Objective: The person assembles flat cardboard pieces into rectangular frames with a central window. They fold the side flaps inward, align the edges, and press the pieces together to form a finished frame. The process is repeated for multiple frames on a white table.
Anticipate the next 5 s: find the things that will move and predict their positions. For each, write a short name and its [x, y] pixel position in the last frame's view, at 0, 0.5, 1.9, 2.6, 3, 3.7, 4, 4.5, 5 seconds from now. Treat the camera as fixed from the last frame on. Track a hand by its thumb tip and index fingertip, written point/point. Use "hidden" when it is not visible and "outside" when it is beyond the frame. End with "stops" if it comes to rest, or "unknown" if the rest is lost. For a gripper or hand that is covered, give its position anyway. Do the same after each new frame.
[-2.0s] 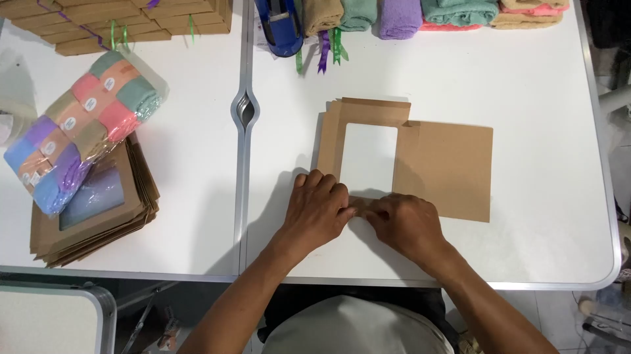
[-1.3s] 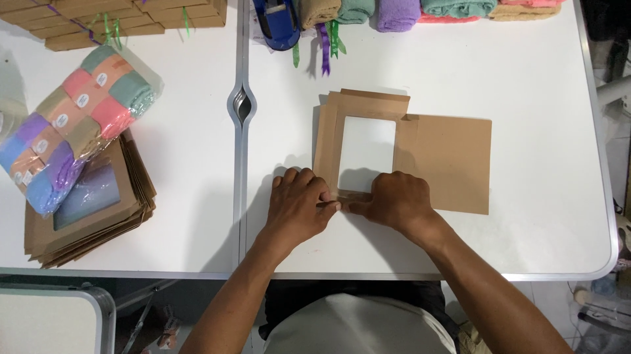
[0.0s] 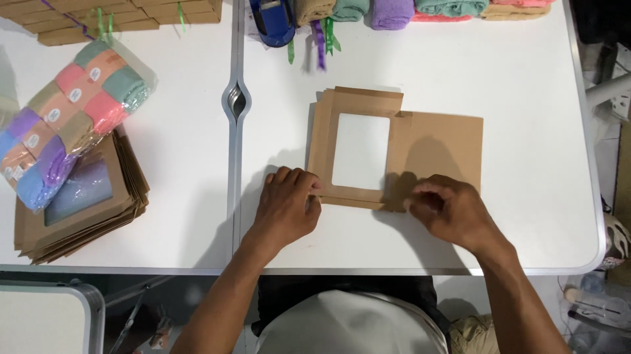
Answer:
left hand: [313, 201]/[316, 193] [371, 202]/[367, 204] [371, 208]/[369, 202] [332, 214]/[335, 194] [320, 207]/[317, 201] [314, 192]/[312, 184] [313, 193]/[313, 182] [305, 190]/[310, 178] [306, 186]/[312, 178]
right hand: [411, 206]/[413, 196] [401, 205]/[401, 202] [413, 206]/[411, 178] [387, 207]/[382, 204] [384, 208]/[382, 206] [385, 207]/[382, 204] [386, 207]/[382, 205] [386, 207]/[384, 207] [371, 213]/[361, 216]

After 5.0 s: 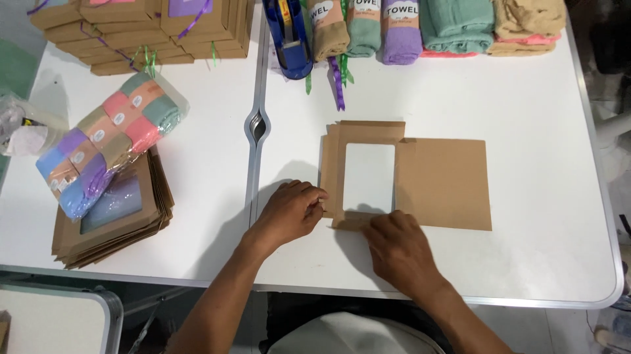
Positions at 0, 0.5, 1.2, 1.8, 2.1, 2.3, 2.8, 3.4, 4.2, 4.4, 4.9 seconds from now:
brown cardboard box blank with window: [403, 180] [388, 177] [382, 173] [381, 172] [382, 172] [382, 172] [383, 174] [383, 174] [344, 175] [347, 175] [349, 173]
left hand: [318, 206]/[324, 199] [315, 194]/[322, 190] [333, 226]/[323, 224] [334, 229]/[325, 224] [322, 226]/[315, 208] [313, 220]/[306, 206] [304, 217]/[305, 205] [305, 198]/[301, 175] [356, 238]/[354, 242] [361, 238]/[357, 242] [365, 242]/[363, 240]
right hand: [380, 235]/[370, 238] [410, 245]/[399, 237] [379, 252]/[378, 238] [374, 245]/[383, 249] [354, 236]/[373, 235] [364, 240]/[386, 233] [398, 254]/[415, 241] [341, 258]/[346, 226] [413, 236]/[405, 230] [398, 242]/[398, 235] [397, 233]/[410, 233]

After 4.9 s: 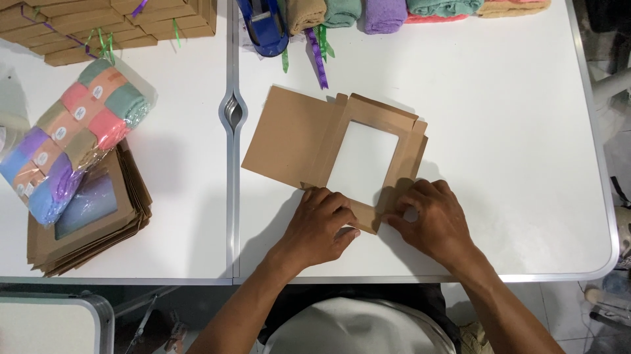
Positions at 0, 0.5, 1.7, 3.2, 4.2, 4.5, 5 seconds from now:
brown cardboard box blank with window: [334, 157] [335, 155] [338, 182] [346, 194] [348, 156] stops
left hand: [355, 229]/[352, 226] [354, 228]/[349, 226] [321, 184]/[324, 156] [296, 199]/[300, 198] [312, 184]/[301, 174] [315, 190]/[302, 178] [315, 191]/[301, 178]
right hand: [387, 217]/[401, 215] [395, 218]/[401, 217] [426, 210]/[394, 190] [393, 205]/[384, 198] [376, 192]/[379, 195] [331, 212]/[324, 199] [330, 207]/[334, 196]

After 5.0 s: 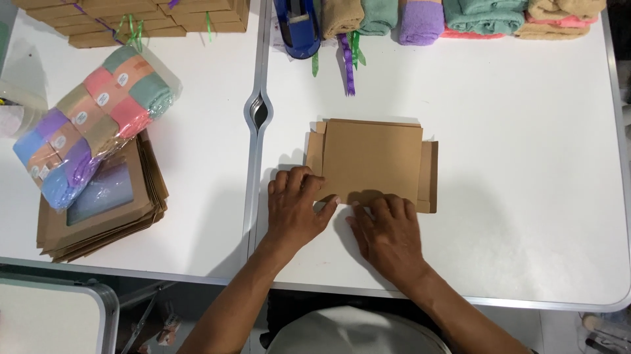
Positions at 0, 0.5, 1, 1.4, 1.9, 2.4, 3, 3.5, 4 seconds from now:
left hand: [335, 199]/[322, 185] [335, 199]/[323, 186] [401, 242]/[406, 218] [401, 242]/[396, 216] [358, 234]/[348, 209] [326, 221]/[319, 206] [351, 202]/[342, 206] [316, 200]/[309, 203] [309, 198]/[309, 195]
right hand: [350, 217]/[354, 207] [403, 222]/[411, 212] [408, 222]/[416, 213] [408, 219]/[415, 212] [408, 221]/[415, 213] [407, 221]/[415, 218] [404, 213]/[412, 214] [405, 212]/[414, 216] [380, 199]/[397, 204]

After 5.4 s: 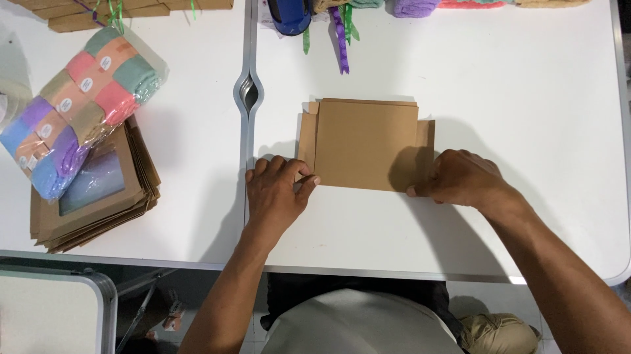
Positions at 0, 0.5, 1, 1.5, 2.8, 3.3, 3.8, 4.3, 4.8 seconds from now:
brown cardboard box blank with window: [366, 147] [369, 148] [372, 158] [372, 189] [369, 156] stops
left hand: [314, 178]/[305, 174] [324, 165]/[311, 136] [322, 180]/[320, 178] [314, 219]/[332, 206] [329, 180]/[323, 149] [331, 162]/[328, 156] [329, 184]/[326, 163] [322, 193]/[325, 158] [327, 194]/[326, 160]
right hand: [423, 192]/[435, 201] [430, 195]/[446, 204] [426, 199]/[446, 156] [421, 214]/[406, 202] [396, 193]/[390, 189] [386, 192]/[387, 194] [390, 193]/[394, 197] [322, 197]/[354, 199] [352, 197]/[374, 201]

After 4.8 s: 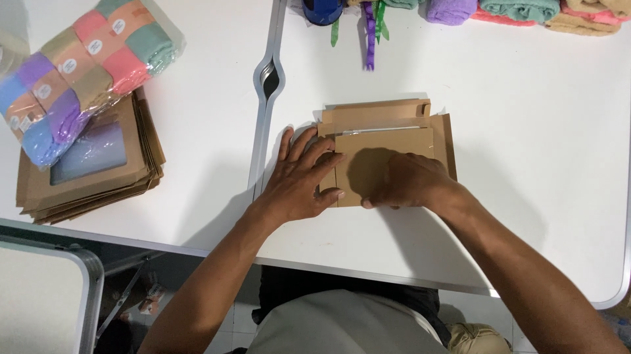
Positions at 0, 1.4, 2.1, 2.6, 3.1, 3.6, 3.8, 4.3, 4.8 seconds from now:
brown cardboard box blank with window: [385, 156] [385, 159] [385, 158] [385, 157] [386, 158] [386, 158] [390, 160] [391, 176] [398, 183]
left hand: [341, 193]/[343, 158] [343, 194]/[344, 162] [338, 192]/[343, 159] [342, 193]/[343, 161] [342, 193]/[342, 162] [343, 193]/[342, 162] [346, 193]/[346, 158] [353, 185]/[350, 175] [363, 173]/[348, 193]
right hand: [368, 199]/[390, 205] [415, 202]/[437, 213] [343, 201]/[369, 216] [382, 202]/[398, 215] [435, 200]/[446, 216] [443, 201]/[458, 216] [437, 192]/[449, 173] [404, 176]/[408, 144] [383, 166]/[381, 163]

